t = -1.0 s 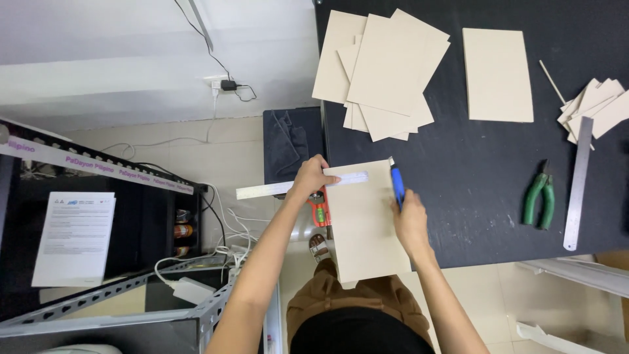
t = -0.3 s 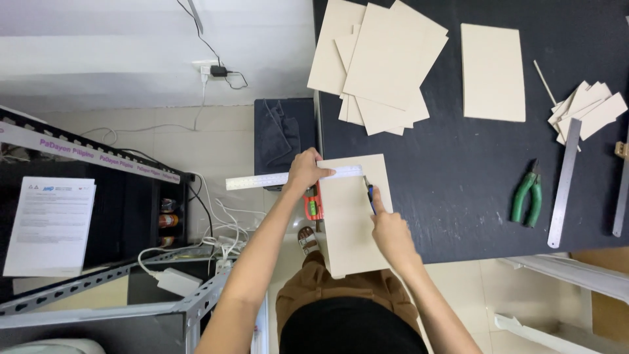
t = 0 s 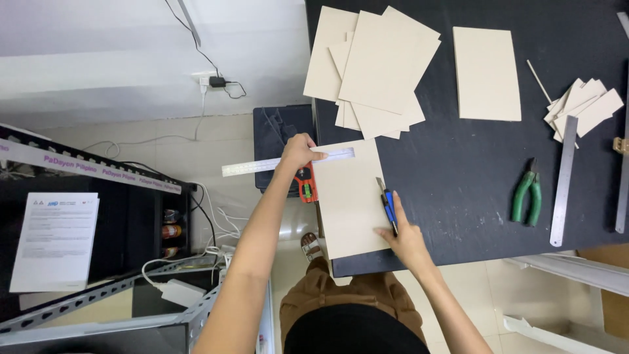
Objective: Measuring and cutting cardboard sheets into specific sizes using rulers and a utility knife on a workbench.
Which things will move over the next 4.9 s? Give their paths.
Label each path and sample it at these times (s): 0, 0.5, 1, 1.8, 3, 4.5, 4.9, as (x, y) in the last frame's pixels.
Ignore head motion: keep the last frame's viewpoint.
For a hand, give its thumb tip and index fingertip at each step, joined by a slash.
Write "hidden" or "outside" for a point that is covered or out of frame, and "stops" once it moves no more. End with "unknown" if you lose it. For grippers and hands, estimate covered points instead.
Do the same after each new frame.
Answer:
blue utility knife: (388, 206) (388, 203) (379, 244) (398, 188) (508, 83) (393, 177) (377, 179)
combination square with orange head: (289, 162) (301, 234) (302, 237) (313, 234) hidden (294, 175) (294, 174)
beige cardboard sheet: (352, 199) (349, 196) (351, 196) (354, 198) (389, 64) stops
beige cardboard sheet: (486, 74) (486, 74) (486, 74) (486, 74) (478, 73) (353, 213) (354, 211)
left hand: (325, 157)/(315, 149) (343, 227)/(319, 201) (341, 228)/(318, 206) (340, 229)/(322, 203) unknown
right hand: (376, 233)/(393, 194) (375, 234)/(397, 194) (379, 265)/(381, 236) (383, 199)/(393, 198) (482, 99)/(506, 100) (370, 186)/(384, 177) (370, 197)/(389, 173)

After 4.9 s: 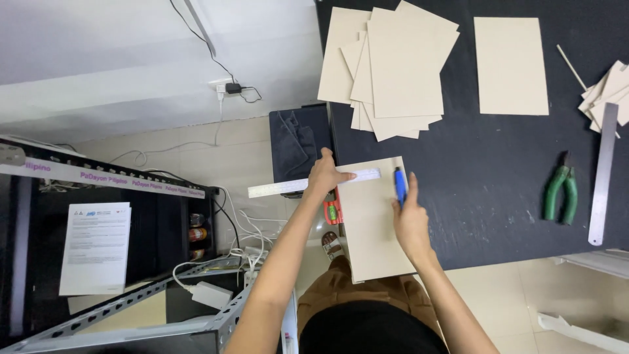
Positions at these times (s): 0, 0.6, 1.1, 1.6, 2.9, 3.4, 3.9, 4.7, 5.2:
blue utility knife: (400, 186) (394, 202) (402, 198) (401, 222) (443, 138) (545, 63) (566, 98) (424, 175) (412, 191)
combination square with orange head: (314, 183) (315, 181) (312, 194) (320, 241) (317, 246) hidden hidden (330, 195) (320, 193)
beige cardboard sheet: (376, 219) (380, 217) (369, 199) (370, 197) (378, 142) (411, 57) stops
beige cardboard sheet: (511, 66) (511, 66) (511, 66) (511, 66) (511, 66) (507, 61) (502, 78) (388, 220) (386, 222)
left hand: (355, 178)/(331, 153) (355, 177)/(334, 156) (351, 187)/(324, 154) (363, 237)/(329, 200) (329, 240)/(324, 234) unknown
right hand: (393, 205)/(412, 179) (395, 221)/(396, 193) (401, 216)/(406, 185) (403, 243)/(403, 215) (423, 148)/(434, 142) (512, 82)/(547, 73) (532, 103)/(548, 99) (411, 191)/(419, 183) (407, 208)/(419, 192)

